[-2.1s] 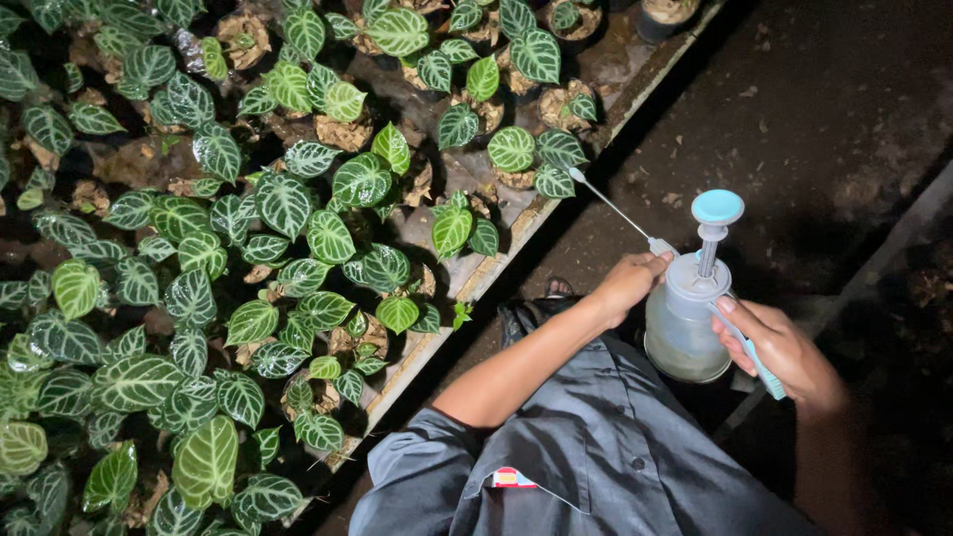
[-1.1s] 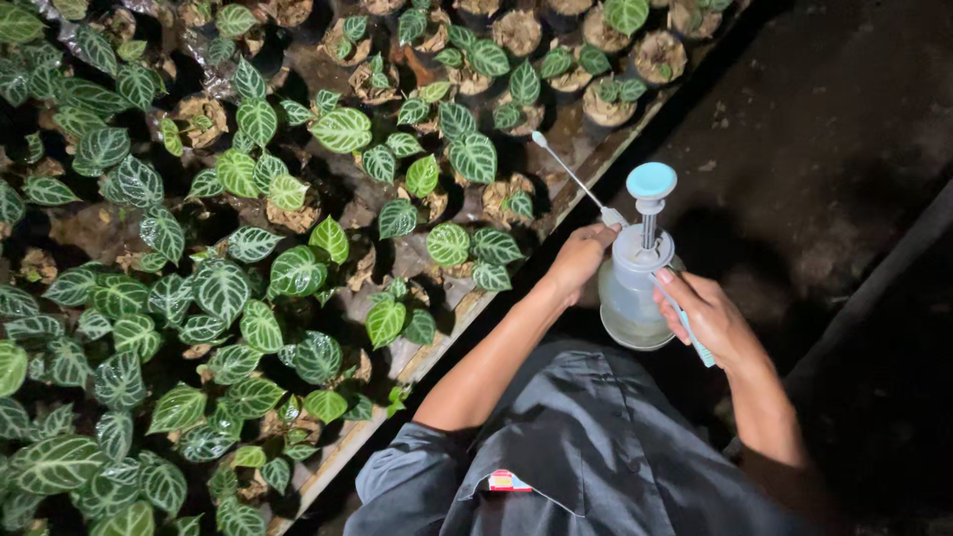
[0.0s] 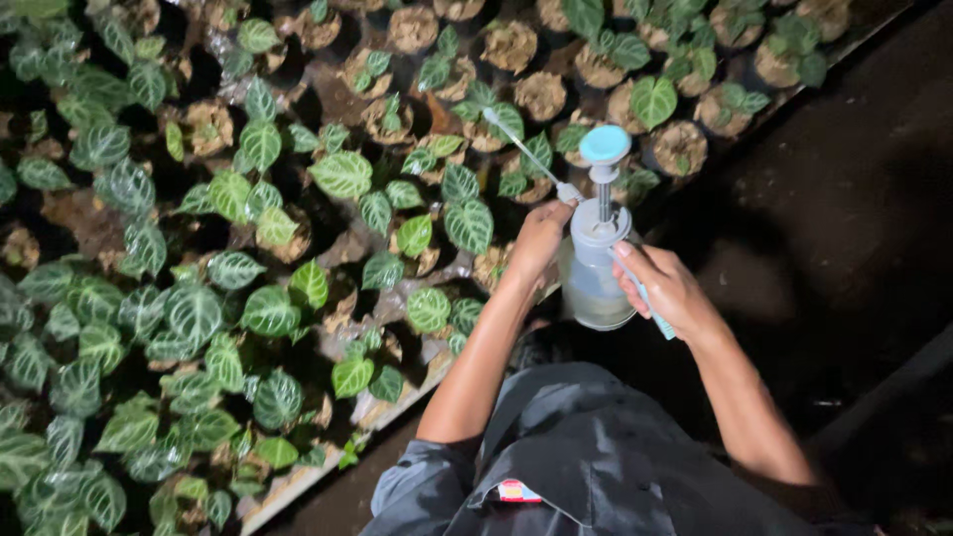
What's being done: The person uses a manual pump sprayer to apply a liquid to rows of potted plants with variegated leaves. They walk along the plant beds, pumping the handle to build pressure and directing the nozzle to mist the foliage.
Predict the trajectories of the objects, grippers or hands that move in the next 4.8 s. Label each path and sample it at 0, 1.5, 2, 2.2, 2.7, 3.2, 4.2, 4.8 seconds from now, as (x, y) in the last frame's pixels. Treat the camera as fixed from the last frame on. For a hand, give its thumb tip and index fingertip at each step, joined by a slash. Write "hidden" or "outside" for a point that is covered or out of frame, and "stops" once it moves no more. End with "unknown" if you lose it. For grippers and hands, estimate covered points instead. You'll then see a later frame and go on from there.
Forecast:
translucent pump sprayer with blue knob: (600, 247) (729, 177) (824, 217) (857, 240) (884, 276) (890, 291) outside outside
left hand: (571, 202)/(585, 210) (707, 138)/(715, 148) (791, 182)/(792, 187) (827, 207)/(816, 207) (850, 261)/(840, 254) (854, 275)/(840, 268) (916, 242)/(898, 229) outside
right hand: (623, 247)/(619, 277) (768, 168)/(750, 202) (868, 212)/(855, 246) (904, 237)/(890, 269) (930, 280)/(927, 308) (935, 293)/(934, 319) outside outside/(946, 253)

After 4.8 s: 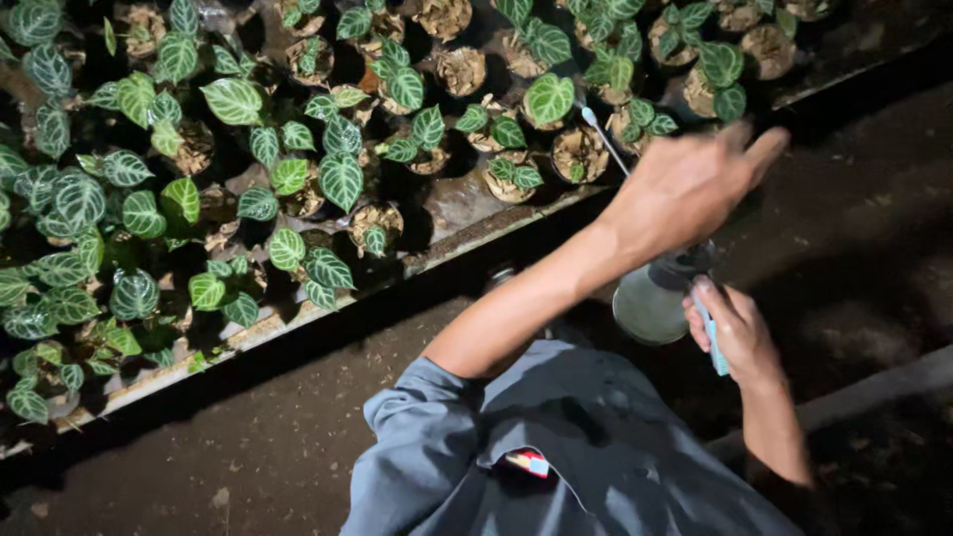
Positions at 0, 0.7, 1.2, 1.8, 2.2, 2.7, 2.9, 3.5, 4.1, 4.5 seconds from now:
translucent pump sprayer with blue knob: (669, 271) (651, 147) (644, 86) (648, 78) (648, 118) (698, 168) (721, 182) (766, 226) (818, 282) (845, 271)
left hand: (739, 173)/(782, 124) (653, 20)/outside (629, 48)/(647, 80) (639, 36)/(650, 73) (638, 78)/(642, 114) (686, 129)/(688, 161) (703, 144)/(708, 172) (739, 189)/(740, 210) (789, 249)/(784, 266) (824, 232)/(822, 249)
right hand: (704, 281)/(690, 305) (681, 153)/(664, 184) (667, 71)/(647, 112) (675, 63)/(653, 103) (676, 109)/(655, 144) (731, 163)/(708, 196) (755, 177)/(732, 210) (806, 224)/(788, 256) (861, 288)/(841, 317) (888, 279)/(861, 307)

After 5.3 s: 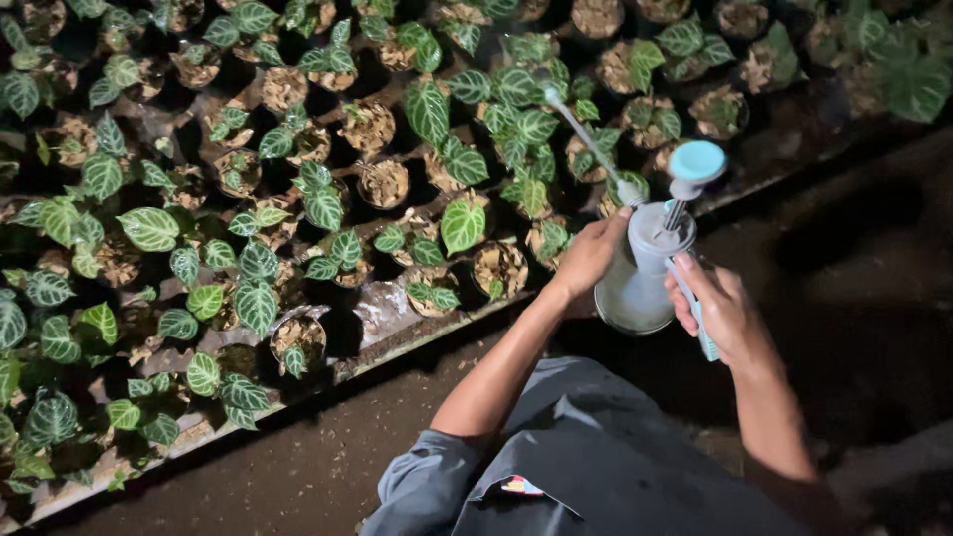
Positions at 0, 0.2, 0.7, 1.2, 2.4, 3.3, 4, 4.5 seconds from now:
translucent pump sprayer with blue knob: (655, 252) (651, 207) (609, 187) (536, 186) (594, 196) (762, 255) (848, 328) (854, 376)
left hand: (626, 213)/(632, 226) (609, 149)/(606, 136) (627, 88)/(638, 44) (532, 132)/(510, 130) (560, 165)/(578, 184) (738, 212)/(740, 233) (825, 286)/(811, 299) (814, 342)/(814, 352)
right hand: (683, 258)/(670, 287) (681, 210)/(664, 242) (646, 215)/(642, 241) (560, 192)/(568, 217) (618, 198)/(613, 228) (804, 259)/(783, 291) (897, 342)/(871, 368) (906, 391)/(892, 419)

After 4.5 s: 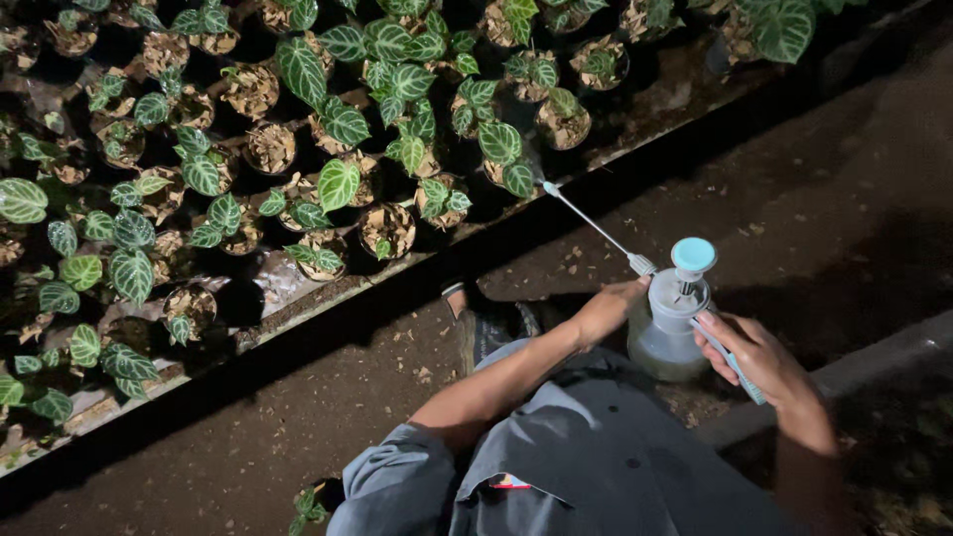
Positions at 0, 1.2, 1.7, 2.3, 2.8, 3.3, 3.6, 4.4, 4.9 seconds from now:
translucent pump sprayer with blue knob: (676, 308) (712, 261) (699, 168) (690, 47) (621, 16) outside outside outside outside
left hand: (644, 278)/(656, 291) (686, 227)/(696, 232) (668, 136)/(680, 166) (662, 12)/(675, 40) (579, 5)/(597, 27) outside outside outside outside
right hand: (708, 316)/(701, 345) (747, 269)/(728, 299) (729, 170)/(713, 205) (717, 34)/(700, 75) outside/(654, 34) outside outside outside/(693, 19) (700, 19)/(702, 54)

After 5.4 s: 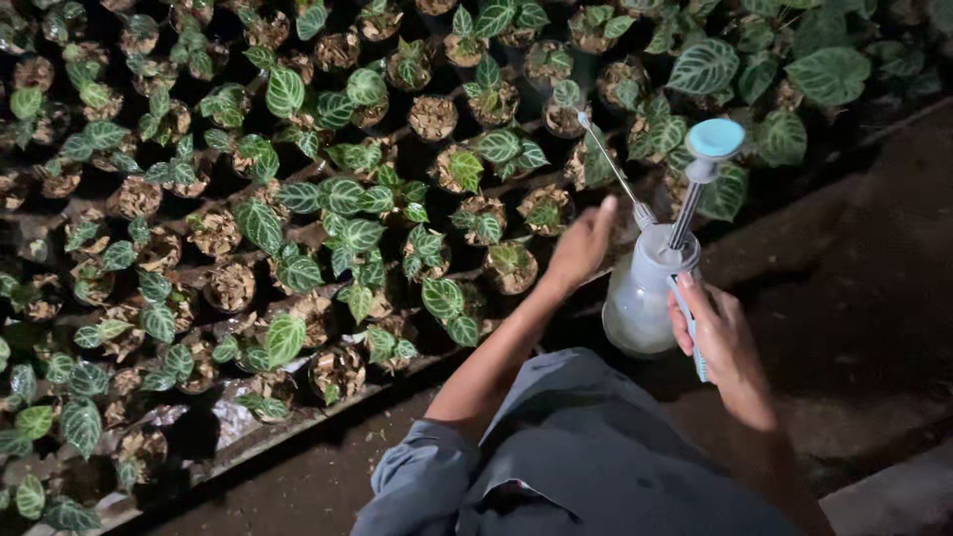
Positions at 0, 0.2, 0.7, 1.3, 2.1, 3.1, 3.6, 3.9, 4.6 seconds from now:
translucent pump sprayer with blue knob: (660, 270) (695, 273) (744, 306) (739, 321) (737, 368) (729, 446) (809, 466) (834, 460) (896, 403)
left hand: (601, 199)/(598, 208) (660, 226)/(674, 245) (713, 262)/(720, 281) (698, 279)/(703, 293) (712, 324)/(714, 333) (714, 398)/(707, 404) (797, 413)/(783, 427) (817, 407)/(799, 425) (869, 352)/(852, 367)
right hand: (689, 277)/(671, 306) (731, 284)/(711, 312) (789, 319)/(765, 346) (787, 335)/(773, 363) (778, 391)/(756, 416) (770, 477)/(745, 495) (856, 501)/(828, 519) (887, 491)/(855, 503) outside/(924, 452)

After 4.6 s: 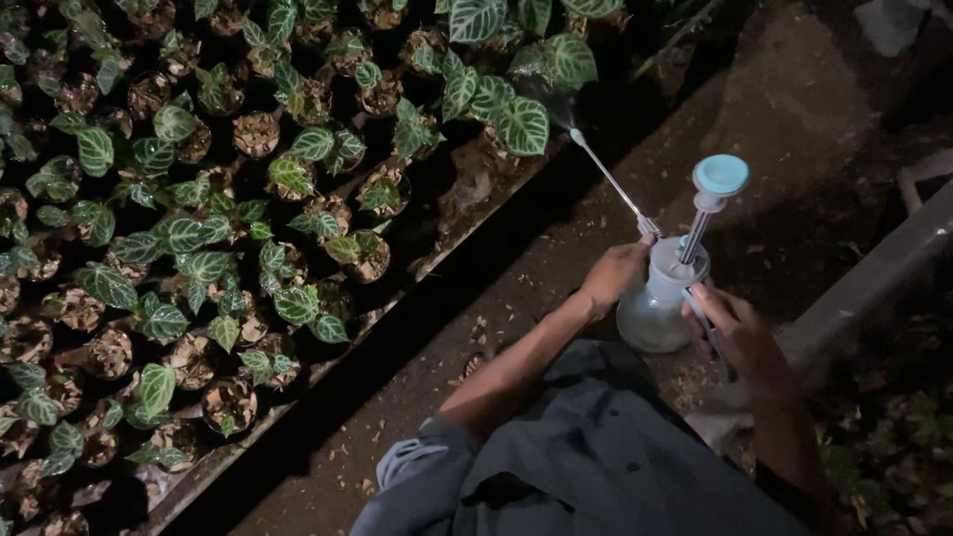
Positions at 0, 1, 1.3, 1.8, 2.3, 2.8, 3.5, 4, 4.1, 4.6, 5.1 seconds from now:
translucent pump sprayer with blue knob: (672, 278) (627, 188) (594, 175) (557, 115) (550, 84) (566, 67) (476, 19) (483, 46) (460, 20) (474, 47) outside
left hand: (647, 238)/(651, 257) (605, 155)/(616, 175) (562, 154)/(578, 180) (534, 86)/(547, 120) (533, 51)/(545, 85) (556, 40)/(572, 71) outside/(482, 24) outside outside outside outside
right hand: (704, 289)/(689, 317) (648, 185)/(642, 217) (614, 171)/(621, 206) (571, 106)/(567, 139) (561, 68)/(554, 104) (571, 47)/(565, 84) outside/(478, 39) (490, 36)/(500, 71) (498, 57)/(513, 87) (494, 41)/(500, 68) outside

